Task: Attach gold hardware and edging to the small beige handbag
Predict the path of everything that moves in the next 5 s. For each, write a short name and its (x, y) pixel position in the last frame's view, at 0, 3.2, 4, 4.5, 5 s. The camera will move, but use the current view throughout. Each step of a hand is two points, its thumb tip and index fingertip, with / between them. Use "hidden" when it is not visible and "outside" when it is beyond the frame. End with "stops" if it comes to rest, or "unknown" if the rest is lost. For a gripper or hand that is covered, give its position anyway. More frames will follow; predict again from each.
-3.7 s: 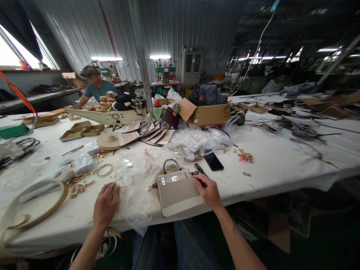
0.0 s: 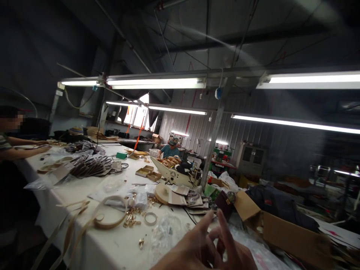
left hand: outside/(222, 215) (152, 242)/(146, 256) (148, 244)/(147, 254) stops

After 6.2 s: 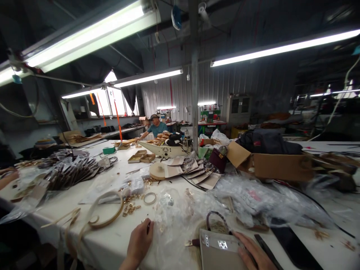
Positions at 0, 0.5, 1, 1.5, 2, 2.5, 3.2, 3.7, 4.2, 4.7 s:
small beige handbag: (222, 254) (222, 254) (222, 254) (229, 268) outside outside outside (227, 267) stops
left hand: (151, 222)/(151, 230) (152, 222)/(151, 230) (154, 221)/(152, 225) (154, 222)/(152, 226) (152, 222)/(151, 230) (152, 224)/(151, 231) (137, 209)/(142, 221) outside outside outside
right hand: (239, 247)/(233, 233) (239, 246)/(232, 232) (241, 246)/(232, 230) (246, 245)/(237, 227) (252, 248)/(241, 235) (249, 250)/(242, 238) (249, 249)/(243, 239) (263, 249)/(255, 235) outside outside

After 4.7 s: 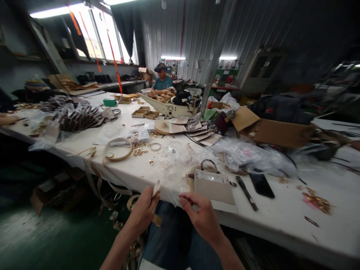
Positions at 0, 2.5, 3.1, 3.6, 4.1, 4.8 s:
curly tape strip with yellow backing: (154, 213) hidden (163, 194) (164, 194) (181, 193) (180, 196)

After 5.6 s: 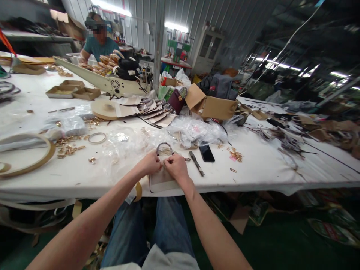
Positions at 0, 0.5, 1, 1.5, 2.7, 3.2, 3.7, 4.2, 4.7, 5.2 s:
curly tape strip with yellow backing: (138, 191) (115, 209) (99, 222) (101, 222) (110, 223) (109, 221) (108, 226) (127, 218) (140, 215) (142, 213)
left hand: (161, 167)/(159, 172) (130, 161)/(129, 170) (151, 175)/(151, 185) (156, 173)/(157, 187) (159, 165)/(161, 179) (166, 170)/(164, 183) (167, 173)/(168, 185) (177, 174)/(178, 188) (184, 169)/(187, 179) (185, 171)/(187, 181)
right hand: (166, 161)/(165, 166) (161, 169)/(162, 161) (164, 168)/(163, 164) (158, 162)/(157, 164) (156, 161)/(155, 156) (155, 164)/(153, 168) (176, 153)/(167, 162) (177, 164)/(176, 166) (180, 156)/(178, 159) (177, 157)/(176, 161)

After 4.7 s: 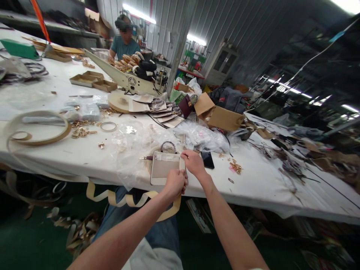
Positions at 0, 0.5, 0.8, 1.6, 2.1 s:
left hand: (185, 167)/(187, 177) (185, 169)/(187, 179) (186, 169)/(187, 179) (189, 173)/(189, 184) (203, 180)/(198, 195)

